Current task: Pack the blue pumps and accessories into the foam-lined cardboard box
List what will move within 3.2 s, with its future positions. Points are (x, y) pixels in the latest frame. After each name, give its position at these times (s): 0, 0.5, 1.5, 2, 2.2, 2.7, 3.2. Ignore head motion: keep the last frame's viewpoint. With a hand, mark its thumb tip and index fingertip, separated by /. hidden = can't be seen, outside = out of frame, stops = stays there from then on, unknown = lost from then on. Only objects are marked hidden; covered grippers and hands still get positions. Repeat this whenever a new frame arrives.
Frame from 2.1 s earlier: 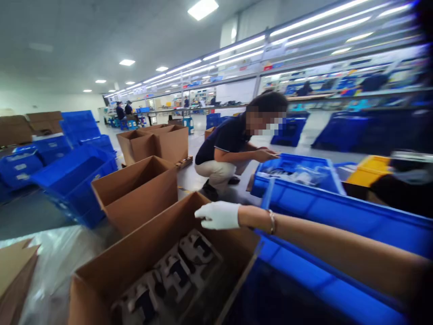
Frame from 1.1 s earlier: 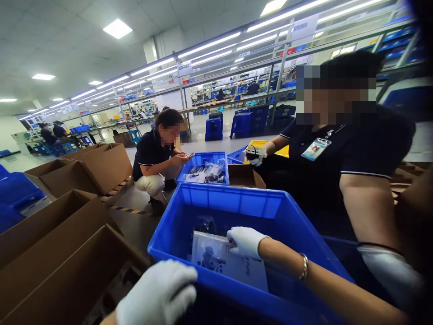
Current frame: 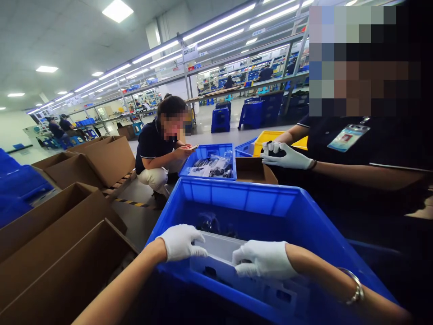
white Reef Pump manual: (229, 269) (228, 275) (231, 274) (228, 272) (228, 261) (190, 203) (180, 208)
left hand: (206, 256)/(202, 248) (209, 260)/(203, 269) (209, 280)/(199, 271) (208, 259)/(203, 264) (209, 249)/(205, 251) (169, 210)/(172, 211) (161, 216)/(170, 209)
right hand: (237, 272)/(240, 276) (237, 270)/(248, 280) (235, 261)/(243, 270) (244, 274)/(251, 276) (238, 255)/(245, 262) unknown

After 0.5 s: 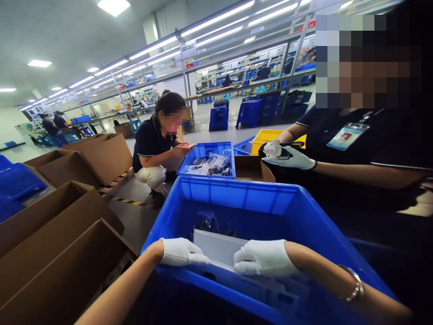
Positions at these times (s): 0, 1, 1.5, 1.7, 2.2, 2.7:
white Reef Pump manual: (229, 275) (232, 275) (229, 272) (228, 261) (192, 203) (180, 207)
left hand: (209, 260)/(203, 269) (209, 281)/(199, 271) (208, 260)/(202, 264) (209, 249)/(205, 251) (169, 210)/(172, 211) (160, 216)/(170, 208)
right hand: (238, 270)/(249, 280) (236, 261)/(243, 270) (245, 274)/(251, 276) (239, 254)/(246, 262) unknown

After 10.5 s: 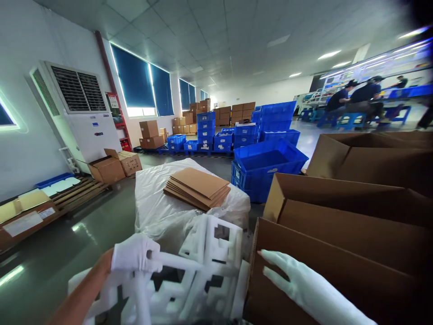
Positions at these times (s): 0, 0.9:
white foam insert: (166, 282) (149, 253)
white foam insert: (118, 298) outside
left hand: (156, 268)/(147, 265) (102, 267)/(98, 274)
right hand: (267, 266)/(258, 253) (219, 240)/(211, 233)

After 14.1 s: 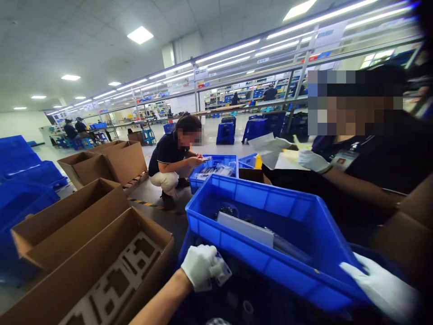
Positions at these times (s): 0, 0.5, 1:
pair of white plastic pump housings: (219, 269) (162, 274) outside
left hand: (220, 263)/(211, 260) (161, 218)/(153, 233) (80, 241)/(90, 260)

